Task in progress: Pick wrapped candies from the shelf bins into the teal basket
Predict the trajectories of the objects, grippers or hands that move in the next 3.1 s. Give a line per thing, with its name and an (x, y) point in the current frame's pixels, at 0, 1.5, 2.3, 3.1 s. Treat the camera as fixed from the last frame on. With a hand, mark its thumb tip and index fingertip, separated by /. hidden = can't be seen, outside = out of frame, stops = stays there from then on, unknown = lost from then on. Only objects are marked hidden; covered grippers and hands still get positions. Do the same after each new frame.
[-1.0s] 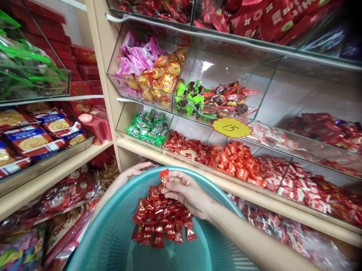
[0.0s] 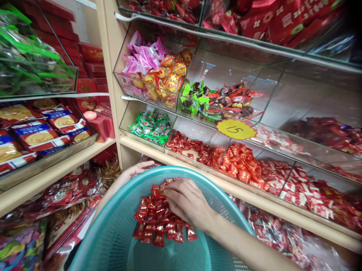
left hand: (147, 172)/(154, 162) (146, 171)/(152, 162) (142, 163)/(151, 164) (142, 163)/(150, 164)
right hand: (171, 200)/(162, 194) (146, 209)/(147, 207) (190, 151)/(194, 148) (197, 146)/(196, 145)

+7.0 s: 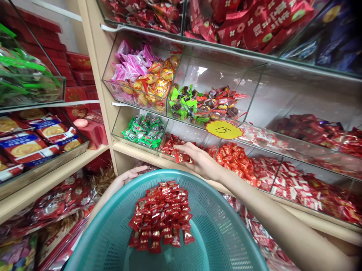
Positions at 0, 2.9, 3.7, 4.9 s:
right hand: (184, 162)/(172, 148) (133, 211)/(145, 200) (198, 155)/(197, 155) (186, 149)/(188, 152)

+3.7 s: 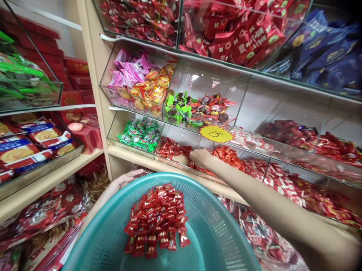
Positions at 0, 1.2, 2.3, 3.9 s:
red wrapped candy: hidden (180, 153) (169, 188) hidden
right hand: (193, 158)/(192, 159) (182, 153)/(184, 155) (173, 182)/(174, 186) (150, 201)/(149, 188)

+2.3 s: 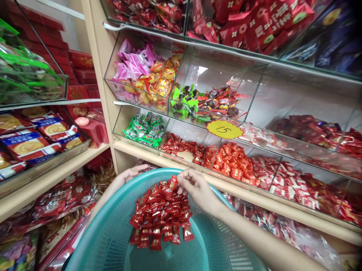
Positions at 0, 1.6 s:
right hand: (178, 177)/(179, 182) (155, 196)/(154, 183)

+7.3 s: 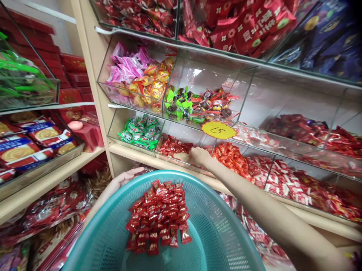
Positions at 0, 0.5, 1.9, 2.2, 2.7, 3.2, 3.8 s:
teal plastic basket: hidden hidden (164, 228) (164, 229) (165, 231) (163, 234) (161, 235)
red wrapped candy: hidden hidden hidden (183, 146) (171, 163) (154, 183) (144, 195)
right hand: (189, 162)/(190, 157) (182, 146)/(180, 142) (183, 156)/(178, 150) (180, 149)/(178, 145) (179, 170)/(172, 160) (157, 190)/(154, 178) (141, 200)/(140, 199)

